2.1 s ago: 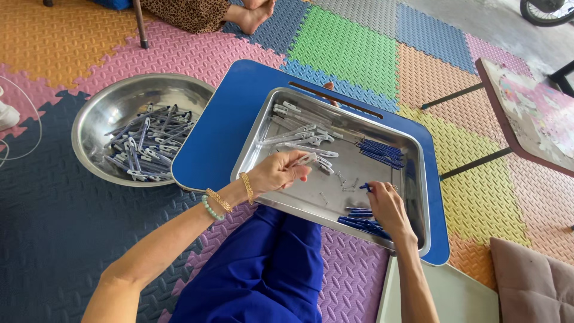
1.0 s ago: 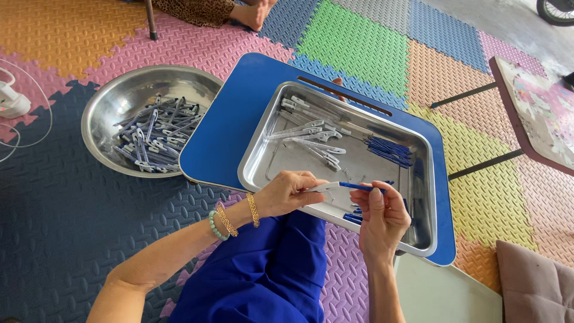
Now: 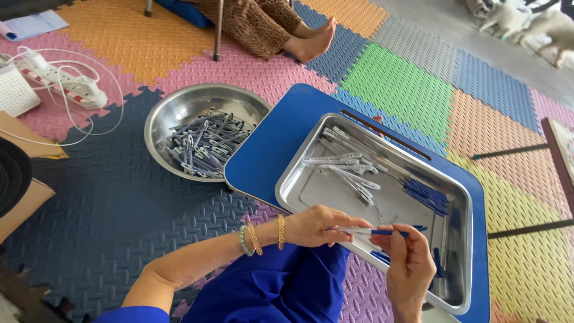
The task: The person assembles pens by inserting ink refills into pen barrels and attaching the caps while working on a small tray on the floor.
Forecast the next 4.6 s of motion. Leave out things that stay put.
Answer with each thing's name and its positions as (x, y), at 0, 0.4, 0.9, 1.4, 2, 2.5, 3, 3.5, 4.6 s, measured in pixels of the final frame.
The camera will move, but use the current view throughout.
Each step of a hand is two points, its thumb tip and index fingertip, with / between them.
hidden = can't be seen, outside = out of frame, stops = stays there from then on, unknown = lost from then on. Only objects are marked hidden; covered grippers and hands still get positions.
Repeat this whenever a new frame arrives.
clear pen barrel with white clip: (350, 231) (353, 236) (356, 238) (357, 236) (363, 234) (356, 241) (339, 254) (210, 137) (207, 116)
blue pen cap plunger: (388, 232) (390, 237) (390, 241) (390, 236) (379, 232) (369, 237) (353, 250) (218, 127) (210, 108)
left hand: (350, 239)/(369, 225) (351, 244)/(372, 231) (355, 251)/(368, 238) (355, 250)/(366, 236) (357, 236)/(366, 244) (350, 239)/(358, 255) (334, 262)/(343, 270) (211, 145)/(214, 140) (209, 120)/(210, 126)
right hand: (395, 234)/(393, 227) (397, 238)/(394, 232) (394, 241)/(392, 236) (388, 237)/(400, 234) (398, 252)/(397, 237) (374, 247)/(374, 235) (361, 265)/(361, 251) (357, 283)/(357, 274) (308, 294)/(309, 290)

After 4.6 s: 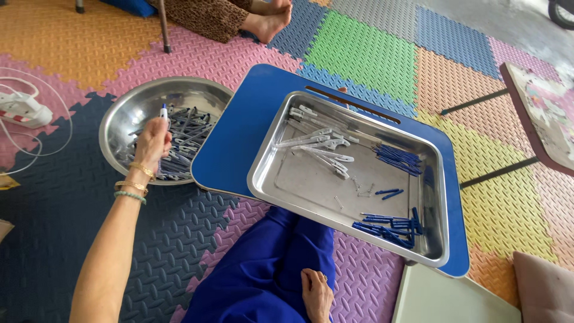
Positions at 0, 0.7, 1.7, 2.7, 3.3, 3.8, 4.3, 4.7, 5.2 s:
clear pen barrel with white clip: (163, 115) (167, 127) (173, 129) hidden hidden hidden hidden hidden hidden
blue pen cap plunger: (164, 106) (168, 117) (177, 122) hidden hidden hidden hidden hidden hidden
thin blue ink refill: hidden hidden hidden hidden (399, 171) (370, 207) (366, 206) (365, 206) (357, 204)
left hand: (166, 119)/(169, 125) (171, 132)/(171, 126) (176, 132)/(177, 121) (326, 160)/(325, 161) (336, 195)/(341, 196) (347, 194)/(349, 192) (348, 196)/(351, 194) (347, 198)/(350, 195) (362, 198)/(360, 191)
right hand: (303, 274)/(303, 270) (302, 272)/(303, 269) (303, 272)/(303, 269) (395, 172)/(397, 160) (405, 186)/(406, 179) (386, 219)/(382, 214) (382, 218)/(378, 213) (382, 218)/(378, 214) (372, 217)/(362, 206)

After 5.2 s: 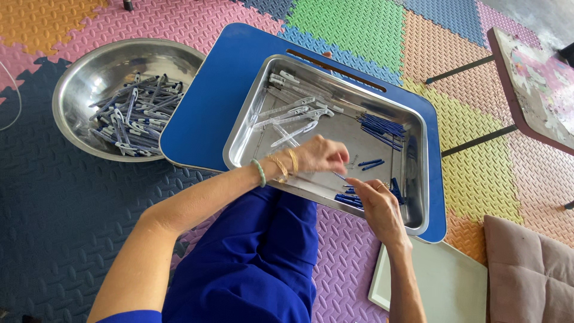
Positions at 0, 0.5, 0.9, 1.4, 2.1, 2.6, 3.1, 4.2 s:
thin blue ink refill: (343, 179) (348, 170) (357, 162) (357, 167) (365, 165) (323, 190) (317, 194) (369, 156)
clear pen barrel with white clip: hidden (322, 139) (333, 155) (331, 160) (344, 166) (325, 188) (315, 194) (306, 153)
blue pen cap plunger: hidden hidden hidden hidden hidden hidden (374, 164) (414, 159)
left hand: (348, 172)/(346, 165) (309, 143)/(320, 136) (321, 153)/(331, 151) (318, 157)/(328, 156) (328, 170)/(343, 160) (327, 196)/(339, 178) (310, 205)/(320, 191) (298, 158)/(301, 152)
right hand: (358, 192)/(347, 181) (362, 185)/(352, 174) (376, 181)/(364, 167) (380, 182)/(365, 174) (370, 168)/(361, 150) (383, 169)/(371, 156) (379, 172)/(378, 167) (405, 151)/(399, 158)

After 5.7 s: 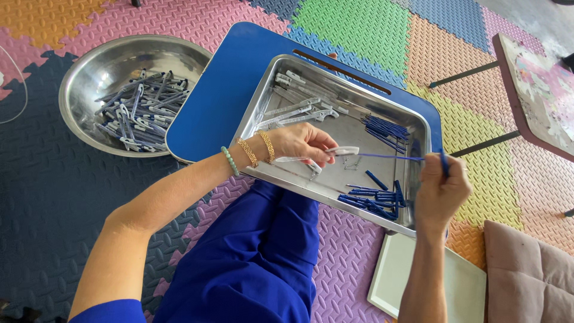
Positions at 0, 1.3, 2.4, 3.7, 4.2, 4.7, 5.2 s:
thin blue ink refill: (387, 156) (356, 179) (363, 176) (377, 165) (376, 165) (368, 159) hidden
clear pen barrel with white clip: (334, 153) (330, 166) (328, 169) (337, 160) (334, 159) (353, 159) (350, 152)
blue pen cap plunger: (444, 162) (398, 174) (408, 177) (420, 171) (421, 171) (391, 157) (391, 156)
left hand: (329, 161)/(341, 151) (319, 176)/(317, 171) (321, 177)/(326, 176) (337, 164)/(345, 155) (334, 162)/(343, 155) (350, 161)/(361, 156) (347, 157)/(360, 145)
right hand: (429, 153)/(425, 161) (390, 169)/(386, 175) (399, 169)/(392, 177) (410, 168)/(401, 172) (412, 167)/(403, 172) (379, 151)/(374, 157) (393, 167)/(392, 156)

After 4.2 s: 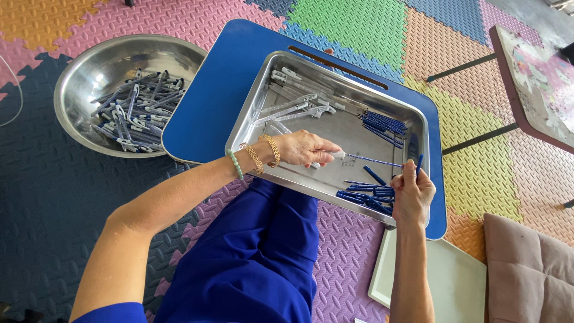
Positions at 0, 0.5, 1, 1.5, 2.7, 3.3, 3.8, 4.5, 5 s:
clear pen barrel with white clip: (332, 155) (350, 155) (347, 147) (346, 161) (344, 169) (351, 163) (187, 68) (155, 170) (196, 208)
blue pen cap plunger: (419, 165) (388, 152) (388, 150) (370, 163) (374, 170) (370, 163) hidden hidden hidden
left hand: (331, 158)/(341, 151) (347, 156)/(358, 152) (344, 152)/(357, 141) (341, 165)/(359, 153) (336, 177)/(350, 165) (348, 174)/(357, 162) (187, 85)/(197, 67) (158, 171)/(163, 149) (201, 212)/(208, 198)
right hand: (409, 161)/(400, 167) (376, 146)/(371, 152) (390, 162)/(389, 150) (381, 166)/(380, 162) (377, 168)/(373, 166) (368, 170)/(372, 159) (389, 194)/(388, 184) (280, 236)/(278, 235) (282, 235)/(280, 234)

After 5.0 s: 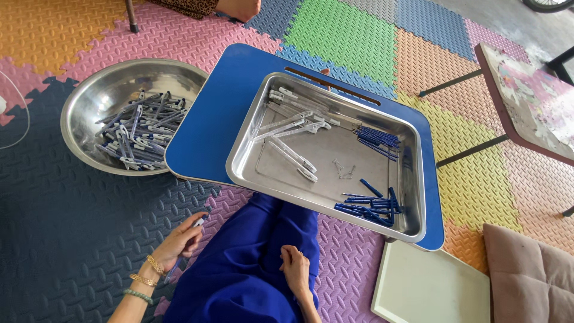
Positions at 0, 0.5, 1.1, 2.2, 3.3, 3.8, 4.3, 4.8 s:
clear pen barrel with white clip: (197, 223) (188, 230) (132, 172) hidden hidden hidden hidden hidden
thin blue ink refill: hidden hidden hidden (366, 150) (349, 166) (350, 169) (341, 177) (343, 178)
left hand: (202, 227)/(209, 213) (197, 230)/(201, 221) (143, 168)/(137, 152) (298, 150)/(296, 151) (345, 145)/(344, 144) (347, 158)/(347, 154) (316, 166)/(319, 164) (315, 163)/(318, 160)
right hand: (283, 249)/(280, 248) (284, 248)/(281, 248) (283, 250)/(281, 248) (374, 160)/(375, 153) (355, 184)/(353, 182) (354, 178)/(349, 177) (354, 189)/(354, 187) (357, 188)/(355, 186)

